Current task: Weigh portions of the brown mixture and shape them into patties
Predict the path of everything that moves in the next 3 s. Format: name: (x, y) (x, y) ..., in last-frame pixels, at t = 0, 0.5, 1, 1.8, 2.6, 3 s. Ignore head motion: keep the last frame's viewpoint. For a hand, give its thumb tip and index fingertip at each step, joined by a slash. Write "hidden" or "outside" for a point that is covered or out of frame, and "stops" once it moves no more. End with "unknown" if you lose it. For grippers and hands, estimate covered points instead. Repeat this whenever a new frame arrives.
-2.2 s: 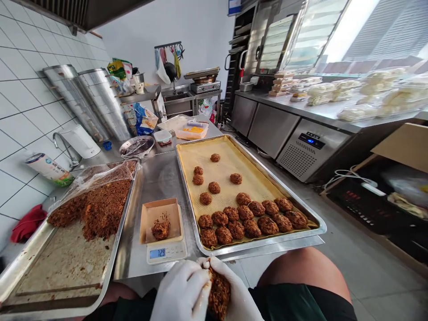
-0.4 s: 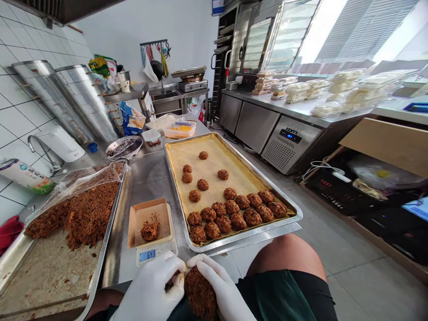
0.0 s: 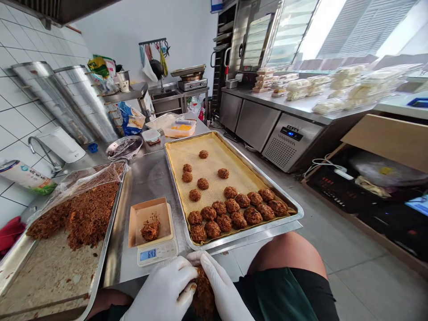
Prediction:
large lump of brown mixture: (204, 292) (200, 294) (204, 292) hidden (204, 285) (200, 282)
brown mixture patty: (150, 230) (150, 230) (150, 230) (150, 230) (132, 225) (121, 250)
left hand: (185, 283)/(199, 282) (171, 263)/(179, 264) (144, 230)/(153, 227) (134, 233)/(136, 230) (136, 207)/(144, 213) (122, 234)/(120, 233)

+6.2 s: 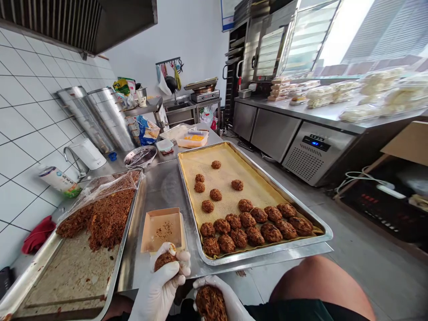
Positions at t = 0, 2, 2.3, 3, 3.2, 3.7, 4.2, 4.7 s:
large lump of brown mixture: (211, 304) (248, 293) (218, 286) (206, 289) (201, 283) (202, 296) (211, 291) (217, 291)
brown mixture patty: (166, 264) (234, 194) stops
brown mixture patty: hidden hidden hidden hidden hidden (165, 270) (160, 227) (160, 227)
left hand: (178, 260)/(174, 249) (243, 273)/(242, 255) (224, 279)/(222, 264) (204, 269)/(205, 268) (200, 265)/(199, 256) (182, 252)/(176, 274) (150, 224)/(153, 219) (203, 286)/(207, 271)
right hand: (204, 277)/(196, 285) (260, 256)/(232, 240) (228, 254)/(208, 260) (199, 264)/(193, 264) (198, 267)/(195, 258) (198, 294)/(192, 287) (212, 266)/(204, 263) (219, 261)/(204, 249)

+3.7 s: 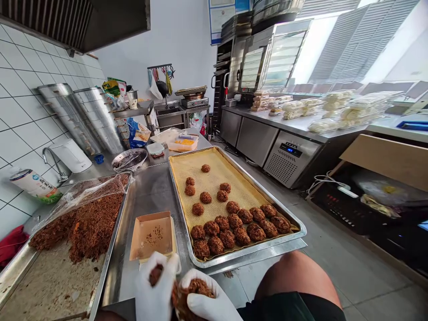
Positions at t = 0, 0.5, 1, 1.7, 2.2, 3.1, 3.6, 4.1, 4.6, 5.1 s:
large lump of brown mixture: (194, 298) (202, 291) (208, 291) (200, 286) (202, 287) (204, 288) (200, 288) (200, 290) (200, 291) (196, 292)
brown mixture patty: (156, 275) (151, 232) stops
left hand: (173, 255)/(167, 278) (140, 229)/(143, 223) (195, 287)/(198, 272) (186, 289)/(193, 275) (161, 270)/(165, 266) (141, 233)/(151, 233) (139, 247)/(142, 251) (131, 259)/(122, 276) (137, 283)/(142, 274) (185, 290)/(188, 272)
right hand: (190, 296)/(184, 289) (203, 267)/(196, 265) (210, 261)/(194, 251) (194, 278)/(188, 264) (197, 270)/(192, 272) (201, 265)/(195, 268) (201, 268)/(191, 267) (200, 270)/(191, 268) (200, 268)/(190, 267) (204, 268)/(189, 264)

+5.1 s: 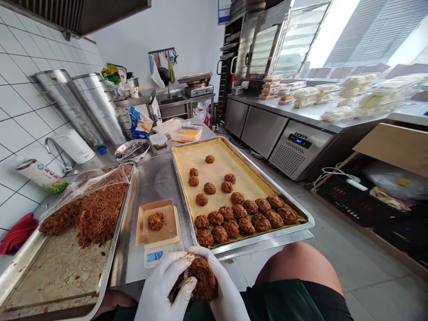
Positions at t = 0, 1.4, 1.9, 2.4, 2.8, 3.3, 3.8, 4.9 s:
large lump of brown mixture: (202, 280) (204, 281) (208, 279) (207, 286) (213, 292) (213, 282) (217, 280) (220, 276)
brown mixture patty: (156, 221) (156, 221) (156, 221) (156, 221) (156, 221) (156, 221) (156, 221) (145, 224)
left hand: (191, 277)/(194, 260) (154, 218)/(158, 219) (142, 231)/(146, 227) (185, 274)/(189, 292) (189, 276)/(192, 291) (184, 266)/(189, 270) (212, 306)/(219, 312) (154, 212)/(157, 218)
right hand: (210, 257)/(194, 253) (201, 262)/(195, 266) (212, 259)/(199, 257) (191, 281)/(189, 273) (192, 280)/(194, 282) (196, 273)/(200, 273) (217, 254)/(213, 262) (220, 249)/(214, 248)

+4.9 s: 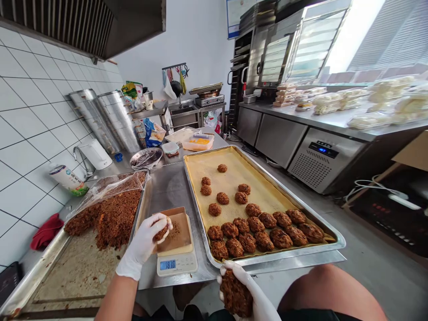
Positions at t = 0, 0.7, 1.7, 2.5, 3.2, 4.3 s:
large lump of brown mixture: (236, 293) (229, 292) (234, 294) (236, 294) (239, 293) (258, 297)
brown mixture patty: (159, 231) (152, 271) (154, 261) (158, 265) (164, 269) (183, 251)
left hand: (168, 219)/(170, 226) (153, 237)/(153, 261) (162, 248)/(162, 238) (154, 240)/(164, 249) (165, 238)/(171, 254) (192, 238)/(192, 233)
right hand: (235, 264)/(228, 263) (227, 265)/(223, 263) (231, 263)/(227, 263) (232, 263)/(227, 264) (236, 264)/(230, 265) (253, 264)/(246, 267)

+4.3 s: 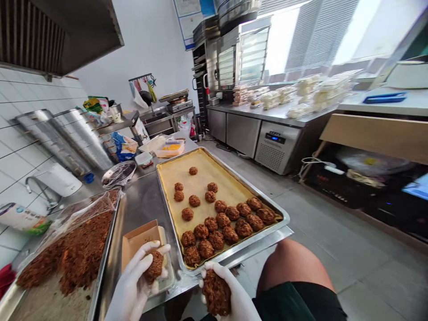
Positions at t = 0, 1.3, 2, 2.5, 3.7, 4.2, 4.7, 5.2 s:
large lump of brown mixture: (217, 292) (202, 302) (193, 300) (193, 302) (172, 292) (170, 305) (170, 291) (170, 313)
brown mixture patty: (153, 266) (207, 207) stops
left hand: (153, 252)/(156, 245) (178, 271)/(177, 251) (165, 275)/(171, 259) (160, 274)/(166, 257) (175, 297)/(169, 269) (173, 285)/(177, 290) (166, 279)/(165, 261) (154, 272)/(154, 291)
right hand: (211, 261)/(208, 265) (185, 292)/(180, 272) (173, 292)/(178, 292) (174, 297)/(180, 299) (180, 276)/(169, 268) (169, 283)/(163, 284) (168, 284)/(166, 269) (171, 283)/(166, 295)

